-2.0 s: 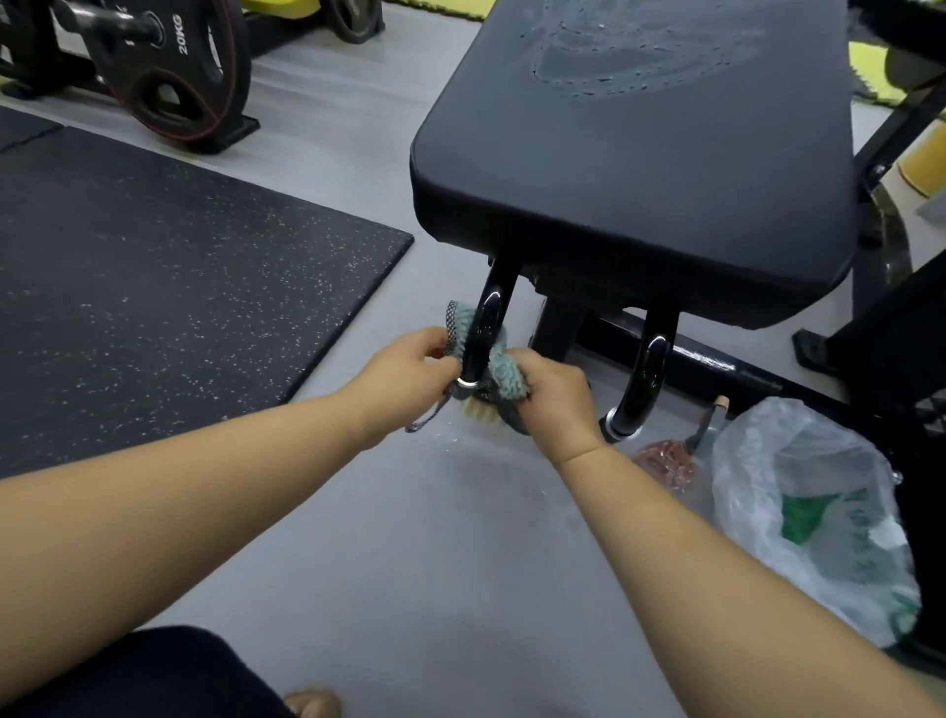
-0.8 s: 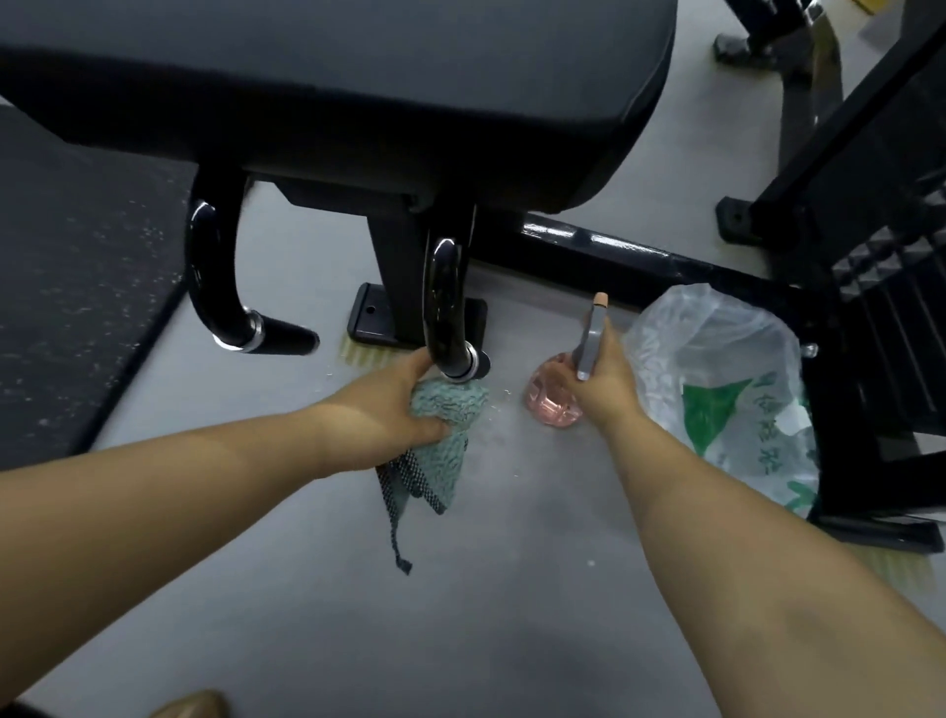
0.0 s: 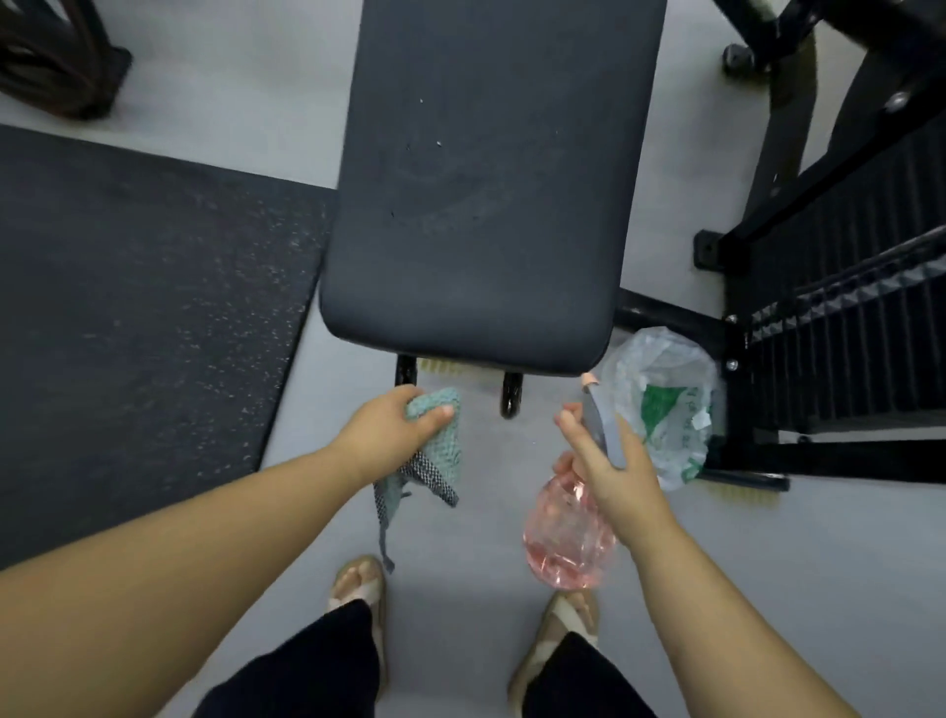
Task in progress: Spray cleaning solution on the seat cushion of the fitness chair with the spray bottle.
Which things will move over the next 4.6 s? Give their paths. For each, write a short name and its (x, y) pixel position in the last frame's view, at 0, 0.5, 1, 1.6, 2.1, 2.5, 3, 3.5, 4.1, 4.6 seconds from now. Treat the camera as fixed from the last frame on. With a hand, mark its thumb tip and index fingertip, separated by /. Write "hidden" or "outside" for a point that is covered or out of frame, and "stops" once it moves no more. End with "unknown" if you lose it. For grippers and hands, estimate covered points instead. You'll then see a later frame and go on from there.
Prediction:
teal mesh cleaning cloth: (430, 447) (269, 348) (346, 296) (355, 181) (356, 54) outside outside outside outside outside
pink spray bottle: (571, 518) (469, 486) (578, 362) (629, 154) (489, 11) outside outside outside outside outside
left hand: (452, 407)/(435, 406) (254, 285)/(266, 276) (347, 235)/(346, 239) (346, 112)/(338, 105) outside outside outside outside outside outside
right hand: (557, 418)/(559, 405) (446, 329)/(438, 331) (513, 226)/(512, 236) (586, 39)/(589, 50) outside outside outside outside outside outside

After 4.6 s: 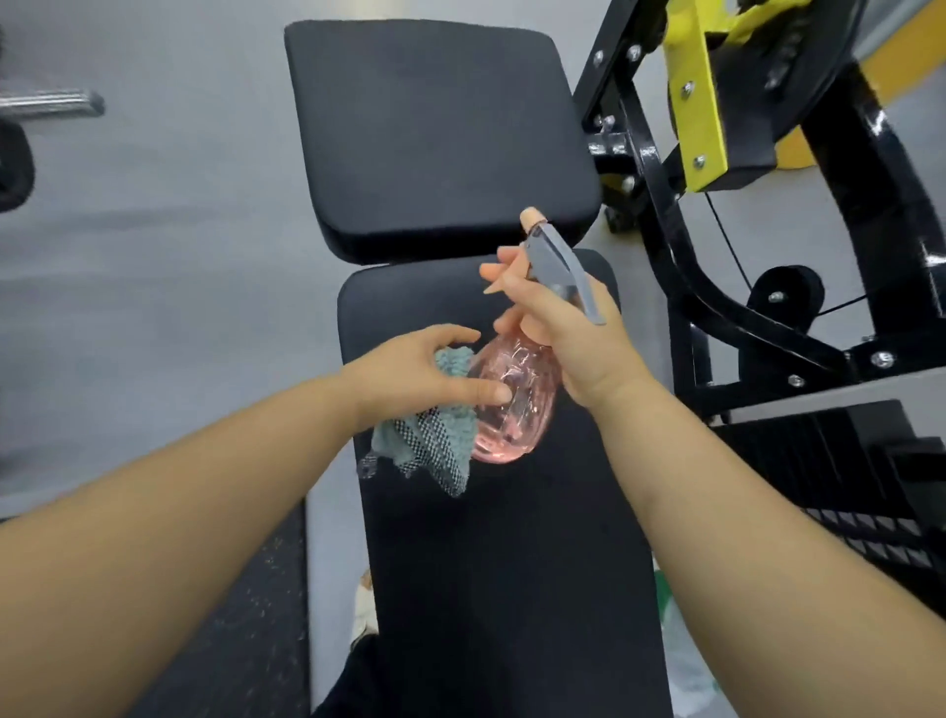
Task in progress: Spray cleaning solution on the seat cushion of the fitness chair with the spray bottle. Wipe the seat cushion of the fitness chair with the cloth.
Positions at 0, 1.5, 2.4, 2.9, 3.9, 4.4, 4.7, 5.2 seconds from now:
teal mesh cleaning cloth: (433, 431) (417, 294) (501, 422) (522, 470) (536, 406) (525, 440) (507, 383) (403, 277)
pink spray bottle: (516, 382) (491, 130) (488, 166) stops
left hand: (517, 405)/(495, 342) (420, 252)/(413, 237) (500, 422)/(480, 401) (539, 438)/(534, 433) (533, 429)/(561, 428) (525, 429)/(529, 407) (458, 379)/(458, 365) (384, 362)/(352, 321)
right hand: (500, 280)/(495, 274) (440, 145)/(527, 106) (523, 391)/(527, 391) (565, 427)/(553, 420) (522, 415)/(529, 397) (538, 395)/(551, 365) (506, 350)/(525, 327) (386, 300)/(388, 281)

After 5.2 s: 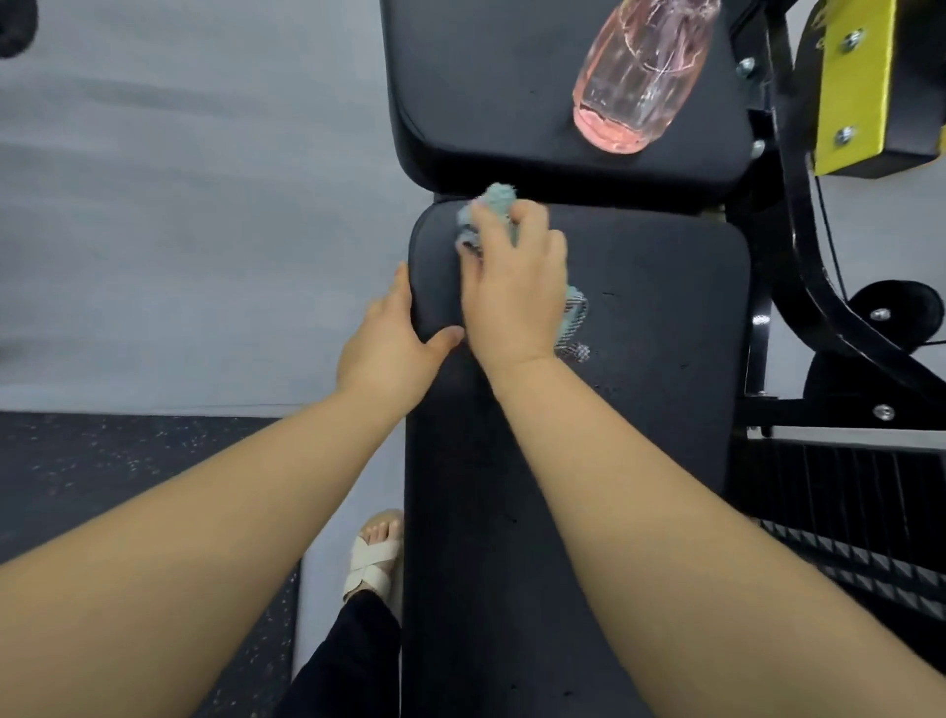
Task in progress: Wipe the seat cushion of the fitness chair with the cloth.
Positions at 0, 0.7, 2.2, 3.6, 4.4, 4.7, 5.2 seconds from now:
teal mesh cleaning cloth: (498, 219) (489, 217) (619, 218) (415, 382) (443, 260) (479, 466) (514, 467)
left hand: (456, 324)/(420, 265) (476, 333)/(453, 258) (536, 326)/(536, 305) (404, 465)/(434, 423) (394, 522)/(421, 485) (405, 513)/(419, 490) (455, 509)/(426, 429)
right hand: (474, 245)/(475, 221) (518, 228)/(490, 185) (643, 234)/(618, 193) (412, 411)/(396, 371) (455, 292)/(430, 238) (512, 473)/(463, 453) (541, 483)/(506, 449)

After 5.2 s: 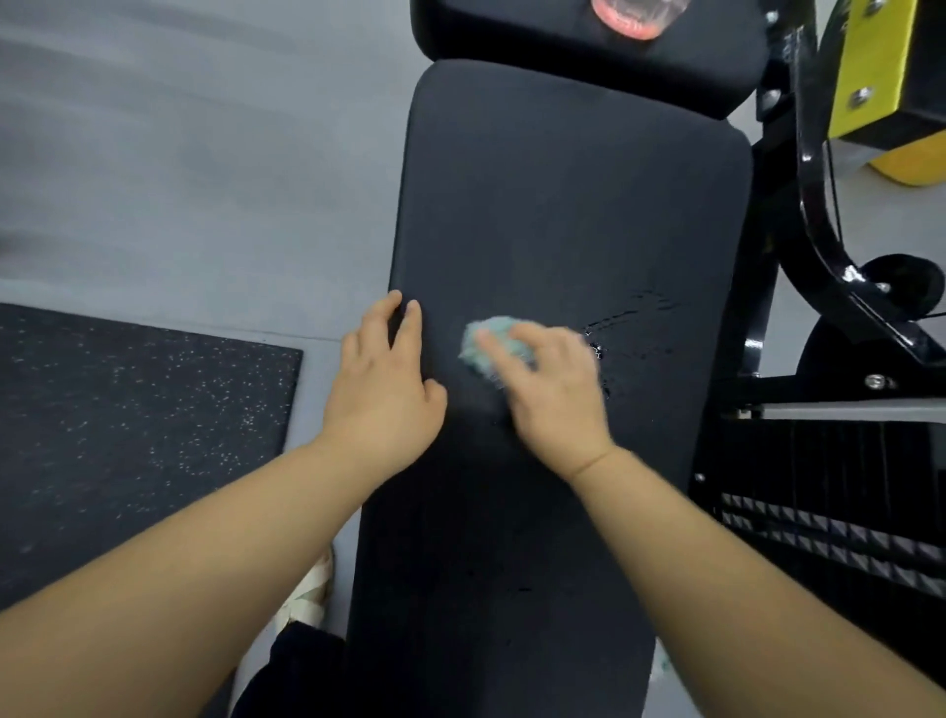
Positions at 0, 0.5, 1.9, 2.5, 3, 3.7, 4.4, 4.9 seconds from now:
teal mesh cleaning cloth: (495, 345) (485, 265) (659, 373) (430, 447) (397, 387) (521, 318) (524, 448) (627, 498)
left hand: (430, 367)/(410, 287) (428, 362)/(416, 292) (543, 398)/(531, 306) (371, 452)/(366, 398) (372, 467)/(377, 411) (369, 470)/(379, 411) (372, 512)/(388, 461) (477, 541)/(483, 486)
right hand: (521, 368)/(489, 321) (516, 292)/(482, 238) (653, 401)/(664, 347) (437, 473)/(419, 423) (402, 413)/(380, 366) (530, 347)/(521, 292) (490, 457)/(532, 427) (599, 510)/(631, 478)

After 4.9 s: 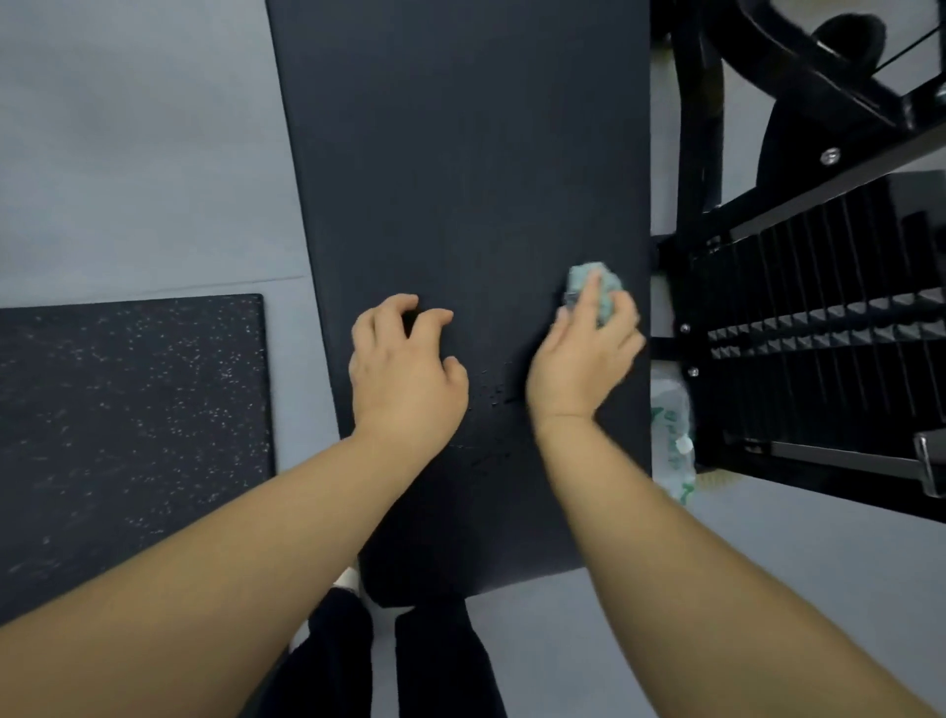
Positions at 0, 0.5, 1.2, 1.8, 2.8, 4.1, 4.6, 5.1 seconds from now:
teal mesh cleaning cloth: (591, 290) (594, 349) (422, 433) (378, 454) (408, 467) (641, 437) (631, 471) (503, 456)
left hand: (445, 349)/(440, 301) (469, 382)/(451, 306) (353, 418)/(319, 373) (329, 480)/(320, 434) (359, 488)/(358, 452) (476, 526)/(477, 482) (423, 567)/(403, 512) (362, 583)/(360, 517)
right hand: (567, 309)/(592, 271) (575, 373)/(595, 331) (443, 445)/(402, 424) (406, 457)/(354, 444) (429, 481)/(389, 461) (627, 457)/(645, 419) (624, 492)/(631, 450) (503, 484)/(497, 439)

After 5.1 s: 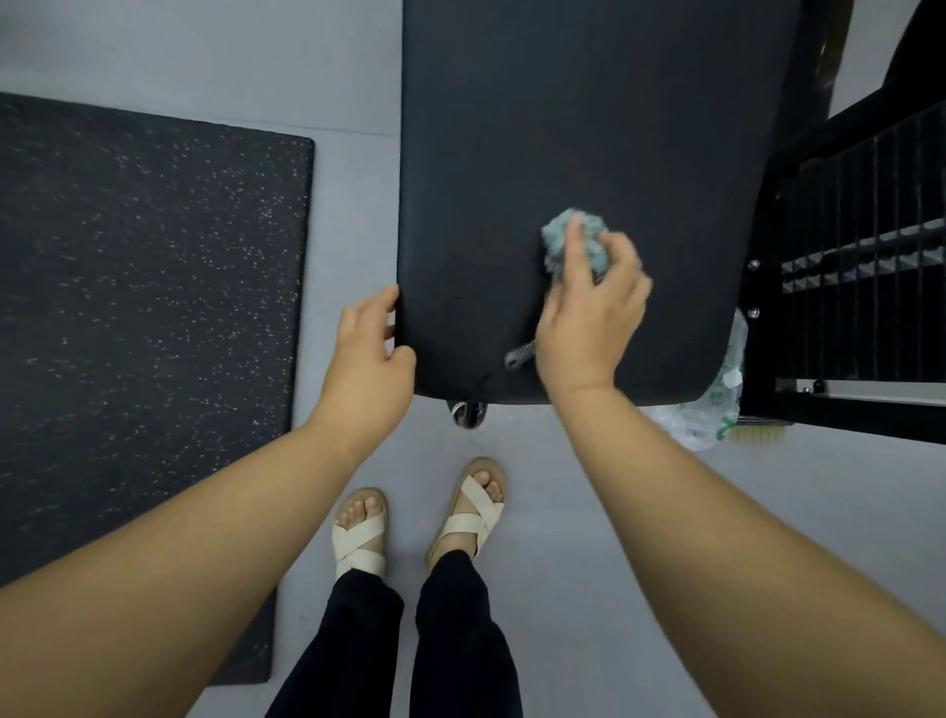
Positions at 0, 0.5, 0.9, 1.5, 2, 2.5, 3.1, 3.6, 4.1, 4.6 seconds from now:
teal mesh cleaning cloth: (573, 244) (546, 285) (437, 324) (511, 356) (616, 368) (540, 362) (427, 319) (407, 309) (416, 287) (420, 230)
left hand: (395, 342)/(404, 276) (393, 335)/(418, 308) (412, 333)/(420, 312) (500, 399)/(485, 341) (519, 408)/(511, 346) (446, 403)/(436, 333) (354, 370)/(355, 317) (423, 301)/(368, 276) (378, 189)/(374, 183) (373, 140)/(396, 164)
right hand: (566, 279)/(571, 223) (561, 314)/(536, 264) (450, 367)/(410, 322) (501, 391)/(495, 350) (592, 391)/(615, 344) (526, 391)/(532, 344) (424, 361)/(414, 308) (486, 247)/(463, 212) (482, 240)/(494, 176) (483, 241)/(494, 176)

